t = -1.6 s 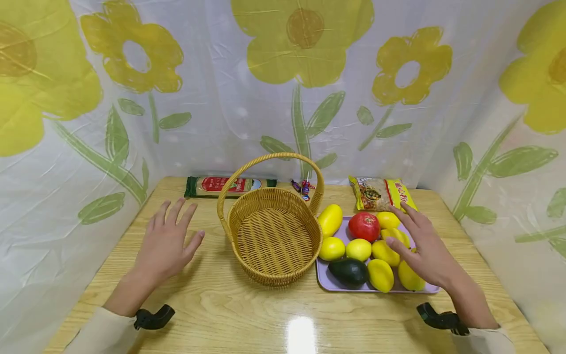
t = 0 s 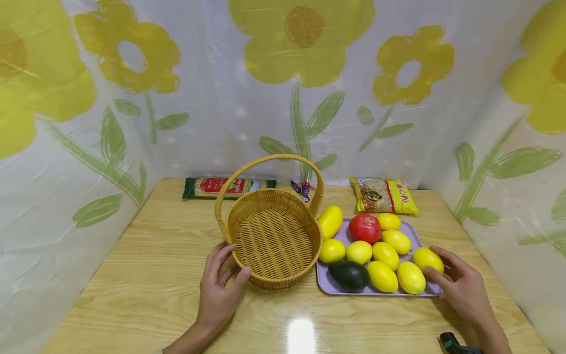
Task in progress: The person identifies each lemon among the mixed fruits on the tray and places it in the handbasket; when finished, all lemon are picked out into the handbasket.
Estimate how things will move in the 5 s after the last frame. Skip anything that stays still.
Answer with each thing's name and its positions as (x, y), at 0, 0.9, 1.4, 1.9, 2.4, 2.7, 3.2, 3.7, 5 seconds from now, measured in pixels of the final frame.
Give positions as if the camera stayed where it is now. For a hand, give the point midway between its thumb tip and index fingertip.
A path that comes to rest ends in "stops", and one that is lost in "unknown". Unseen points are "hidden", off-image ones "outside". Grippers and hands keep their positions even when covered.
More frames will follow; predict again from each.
yellow lemon: (428, 262) (306, 253) (268, 238) stops
yellow lemon: (387, 222) (387, 222) (387, 222) (387, 222) (387, 222) (387, 222) (349, 215) (276, 266) (258, 261)
right hand: (419, 254) (295, 248) (289, 250) (379, 203) (380, 218) (382, 218) (347, 213) (273, 262) (404, 270)

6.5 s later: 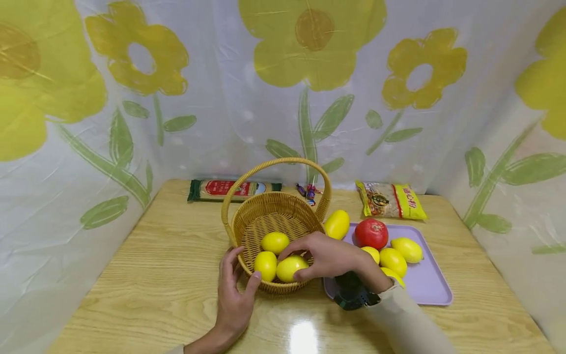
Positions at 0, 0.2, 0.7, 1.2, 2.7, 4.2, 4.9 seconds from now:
yellow lemon: (407, 250) (407, 250) (407, 250) (407, 250) (305, 263) (273, 272) (273, 272)
right hand: (281, 266) (278, 267) (361, 250) (412, 240) (297, 257) (401, 248) (387, 252)

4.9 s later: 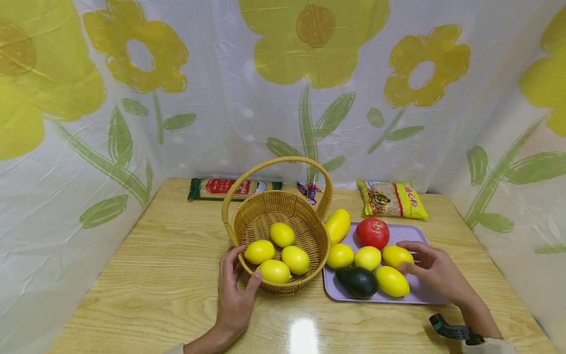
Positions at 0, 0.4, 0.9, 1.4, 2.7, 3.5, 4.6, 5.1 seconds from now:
yellow lemon: (397, 257) (390, 245) (307, 263) (274, 270) (256, 250) stops
yellow lemon: (391, 281) (391, 281) (391, 281) (391, 281) (391, 279) (341, 258) (273, 271) (273, 271)
right hand: (389, 252) (384, 242) (298, 257) (275, 267) (385, 273) (337, 253) (302, 260) (363, 248)

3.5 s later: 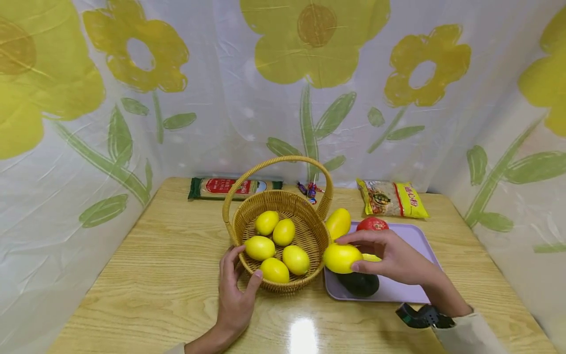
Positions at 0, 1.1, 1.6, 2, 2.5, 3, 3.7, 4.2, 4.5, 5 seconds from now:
yellow lemon: (342, 258) (274, 271) stops
yellow lemon: (371, 259) (371, 259) (371, 259) (373, 263) (377, 264) (339, 253) (299, 267) (308, 259) stops
right hand: (338, 253) (302, 260) (364, 248) (365, 260) (368, 261) (334, 248) (291, 261) (354, 246) (359, 247) (338, 250)

